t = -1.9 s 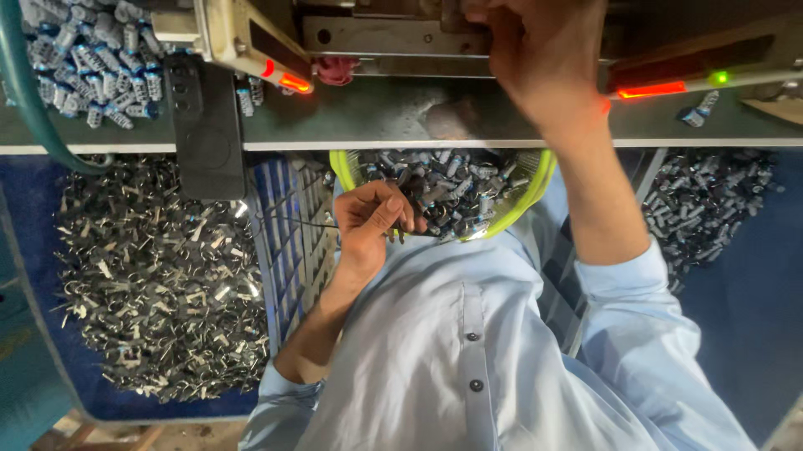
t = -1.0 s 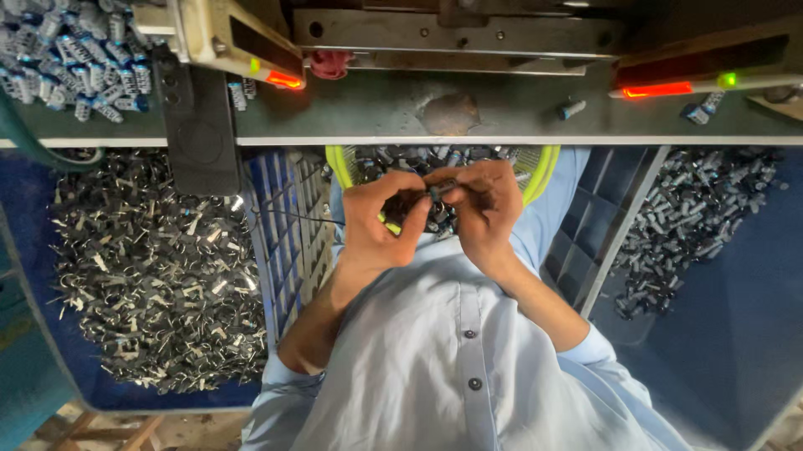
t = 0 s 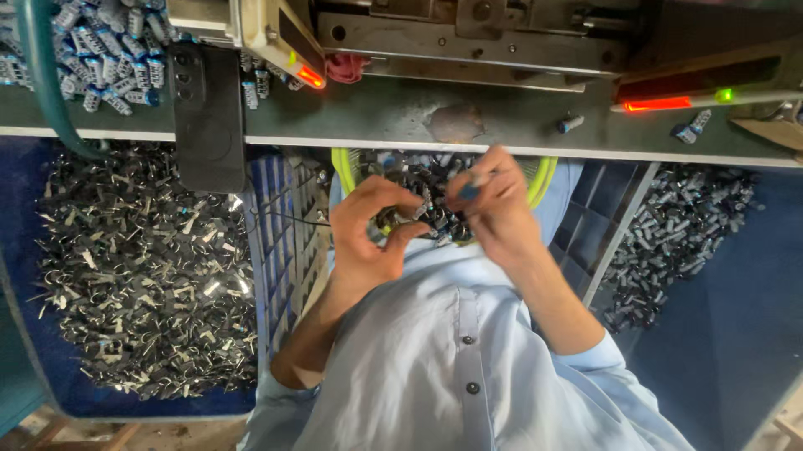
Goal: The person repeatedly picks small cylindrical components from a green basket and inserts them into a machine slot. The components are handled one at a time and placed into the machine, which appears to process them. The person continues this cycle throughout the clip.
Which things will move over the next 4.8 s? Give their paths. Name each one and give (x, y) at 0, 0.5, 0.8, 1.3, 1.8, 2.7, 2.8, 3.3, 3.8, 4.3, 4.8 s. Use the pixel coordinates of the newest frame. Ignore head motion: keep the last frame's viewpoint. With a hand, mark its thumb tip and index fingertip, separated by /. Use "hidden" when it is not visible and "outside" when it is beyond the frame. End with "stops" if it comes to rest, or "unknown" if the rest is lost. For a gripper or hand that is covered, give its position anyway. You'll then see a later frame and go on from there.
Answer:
grey cylindrical component with blue cap: hidden hidden hidden hidden hidden hidden hidden hidden (419, 201) (445, 189) hidden
left hand: (422, 223)/(415, 205) (412, 213)/(425, 189) (413, 214)/(424, 198) (412, 214)/(419, 210) (416, 227)/(414, 211) (412, 227)/(434, 208) (395, 219)/(405, 207) (385, 196)/(369, 186) (397, 198)/(385, 180) (421, 215)/(407, 196) (379, 239)/(398, 226)
right hand: (462, 197)/(479, 176) (455, 199)/(467, 195) (761, 133)/(788, 146) (443, 217)/(454, 167) (461, 211)/(437, 177) (476, 186)/(489, 176) (481, 175)/(499, 164) (501, 11)/(487, 15) (434, 204)/(427, 183) (449, 187)/(468, 177) (506, 20)/(517, 13)

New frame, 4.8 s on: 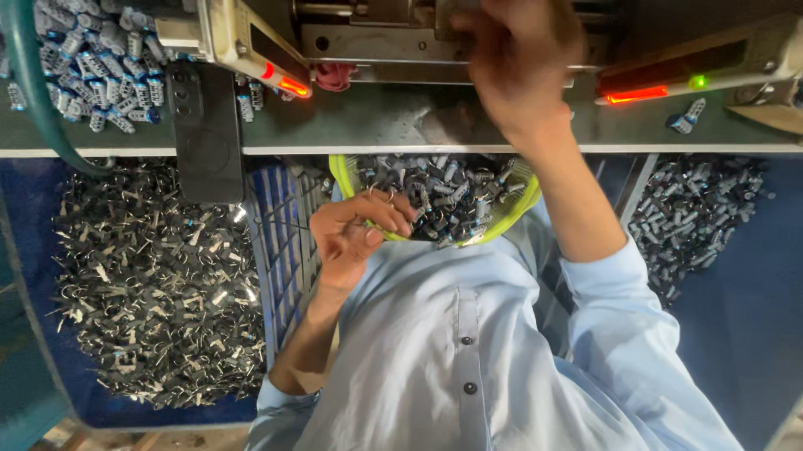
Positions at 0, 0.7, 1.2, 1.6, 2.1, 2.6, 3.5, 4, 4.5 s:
grey cylindrical component with blue cap: hidden hidden (425, 194) (440, 201) (440, 209) (466, 153) hidden hidden hidden
left hand: (374, 240)/(393, 227) (347, 231)/(363, 230) (409, 207)/(401, 190) (415, 208)/(412, 198) (425, 213)/(421, 207) (356, 230)/(350, 223) (390, 222)/(394, 213) (398, 215)/(400, 194) (434, 217)/(432, 198)
right hand: (488, 20)/(496, 12) (459, 168)/(453, 140) (439, 194)/(446, 181) (488, 186)/(494, 179) (442, 208)/(463, 195) (474, 147)/(481, 152) (513, 184)/(496, 180) (435, 218)/(425, 198) (456, 208)/(459, 203)

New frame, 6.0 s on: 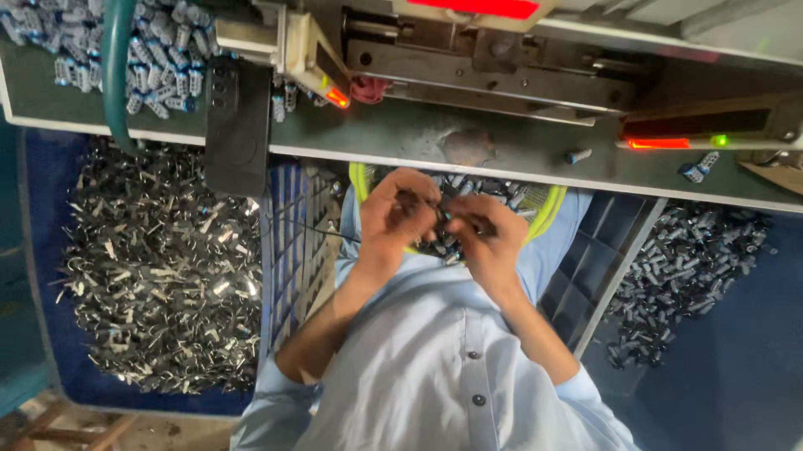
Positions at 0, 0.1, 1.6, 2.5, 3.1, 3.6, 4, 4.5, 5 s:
grey cylindrical component with blue cap: hidden hidden hidden hidden hidden hidden (473, 225) (495, 206) hidden
left hand: (426, 211)/(425, 204) (435, 218)/(431, 203) (441, 233)/(458, 222) (441, 237)/(454, 226) (325, 300)/(334, 272) (468, 234)/(461, 219) (462, 234)/(463, 222) (444, 215)/(446, 214) (394, 203)/(405, 221)
right hand: (447, 216)/(449, 196) (460, 221)/(461, 211) (517, 101)/(509, 89) (470, 229)/(479, 216) (511, 101)/(535, 98) (516, 102)/(511, 86) (487, 228)/(484, 216) (493, 209)/(508, 197) (524, 47)/(515, 43)

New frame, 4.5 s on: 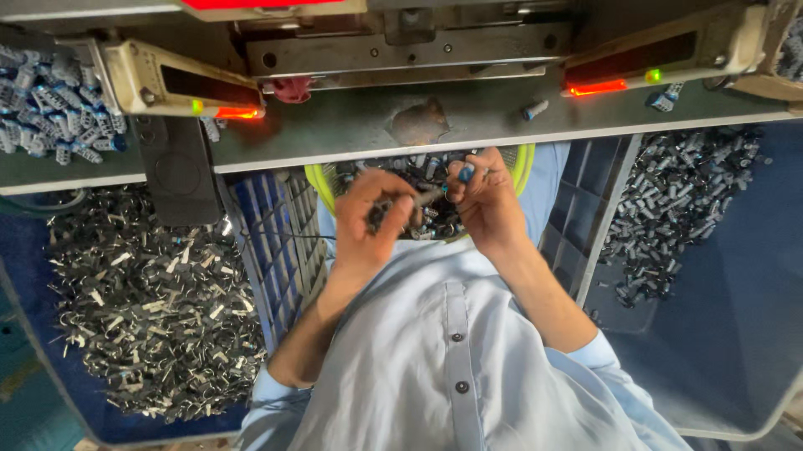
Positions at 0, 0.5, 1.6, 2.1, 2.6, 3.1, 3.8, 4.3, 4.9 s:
left hand: (408, 197)/(410, 195) (352, 195)/(371, 210) (396, 205)/(392, 198) (402, 207)/(397, 204) (431, 194)/(446, 167) (420, 218)/(437, 215) (420, 216)/(417, 208) (434, 224)/(428, 207) (475, 196)/(477, 176)
right hand: (463, 178)/(477, 161) outside (436, 174)/(457, 160) (448, 48)/(456, 46) (438, 55)/(428, 53) (438, 209)/(435, 198) (452, 192)/(470, 187) (429, 84)/(436, 66) (449, 103)/(430, 83)

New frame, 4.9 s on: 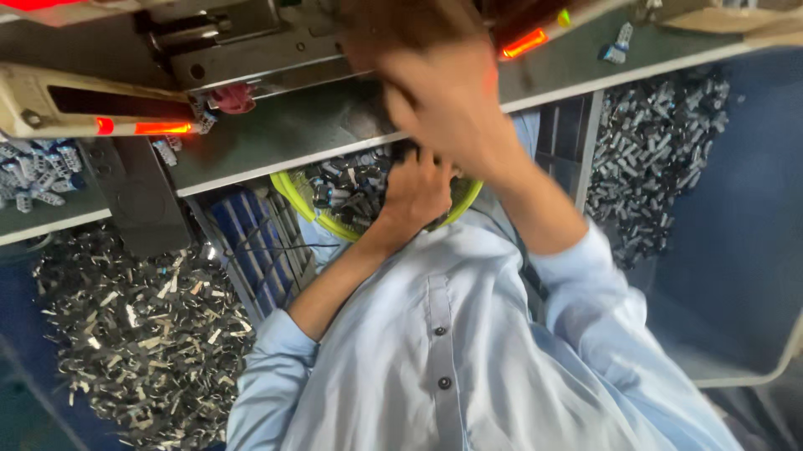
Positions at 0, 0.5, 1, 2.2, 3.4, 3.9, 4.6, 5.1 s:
grey cylindrical component with blue cap: hidden (455, 181) (437, 176) hidden hidden hidden hidden hidden
grey cylindrical component with blue cap: hidden hidden hidden (367, 193) (391, 191) hidden hidden hidden
left hand: (452, 178)/(451, 157) (434, 192)/(432, 179) (412, 203)/(418, 186) (347, 197)/(348, 192) (326, 266)/(324, 259) (366, 214)/(370, 193) (385, 214)/(383, 207) (383, 203)/(394, 188)
right hand: (397, 84)/(372, 65) (461, 181)/(464, 169) (442, 178)/(461, 166) unknown

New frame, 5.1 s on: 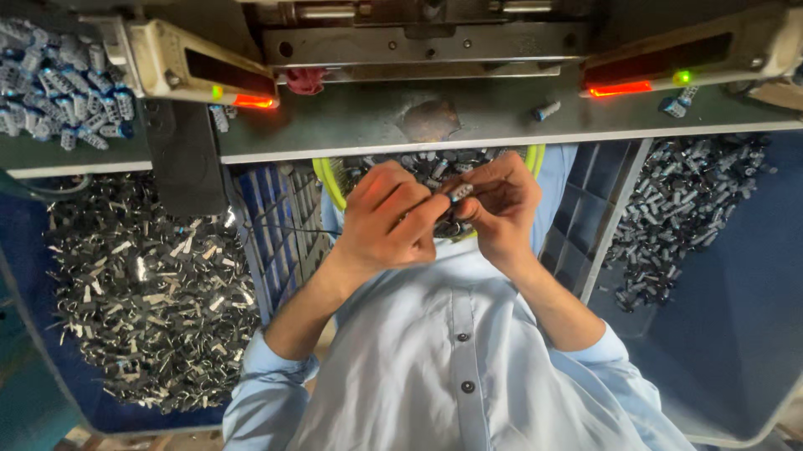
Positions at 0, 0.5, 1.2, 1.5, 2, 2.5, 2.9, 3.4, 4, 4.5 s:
grey cylindrical component with blue cap: (460, 192) (468, 126) hidden hidden hidden hidden hidden hidden hidden hidden
grey cylindrical component with blue cap: hidden hidden hidden (392, 181) (408, 171) (432, 121) hidden hidden hidden hidden
left hand: (422, 209)/(441, 198) (395, 195)/(402, 188) (343, 187)/(362, 195) (387, 195)/(378, 171) (397, 184)/(395, 179) (378, 218)/(385, 210) (416, 220)/(412, 202) (394, 191)/(396, 181) (386, 178)/(385, 167) (375, 176)/(380, 170)
right hand: (463, 202)/(474, 179) (460, 136)/(490, 109) (415, 168)/(410, 162) (405, 184)/(401, 171) (407, 174)/(422, 157) (434, 128)/(455, 117) (418, 46)/(414, 13) (405, 197)/(400, 174) (404, 180)/(400, 167) (418, 178)/(411, 172)

